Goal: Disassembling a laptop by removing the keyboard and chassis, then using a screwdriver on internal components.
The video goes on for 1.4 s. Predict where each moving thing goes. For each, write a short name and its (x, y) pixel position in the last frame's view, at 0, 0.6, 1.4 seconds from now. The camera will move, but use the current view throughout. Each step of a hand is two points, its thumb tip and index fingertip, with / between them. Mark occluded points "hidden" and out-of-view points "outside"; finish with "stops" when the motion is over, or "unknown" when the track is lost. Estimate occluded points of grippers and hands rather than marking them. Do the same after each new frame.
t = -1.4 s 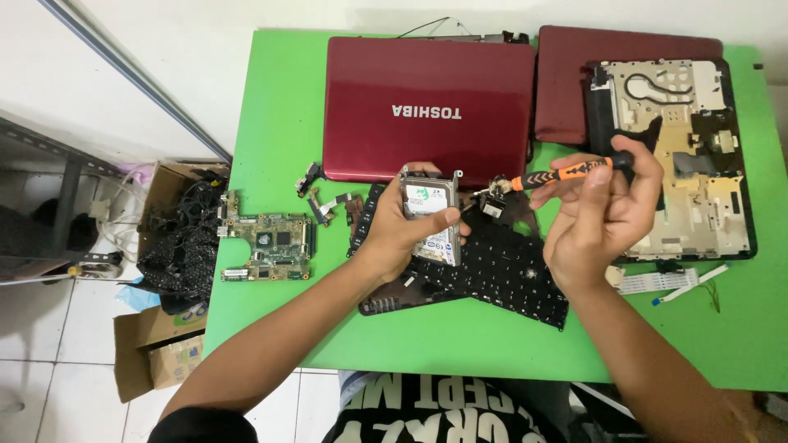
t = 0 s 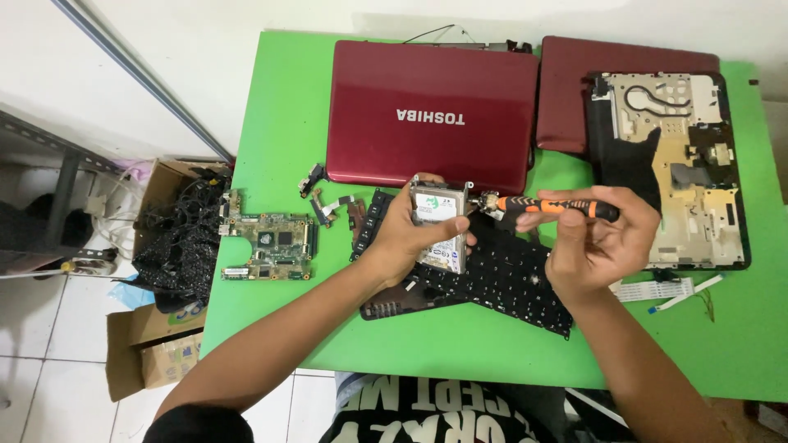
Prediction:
orange and black screwdriver: (552, 207) (532, 205) (572, 190)
left hand: (465, 225)/(445, 192) (463, 215)/(447, 184) (453, 207)/(447, 185)
right hand: (576, 209)/(601, 195) (562, 220)/(584, 194) (606, 199)/(632, 171)

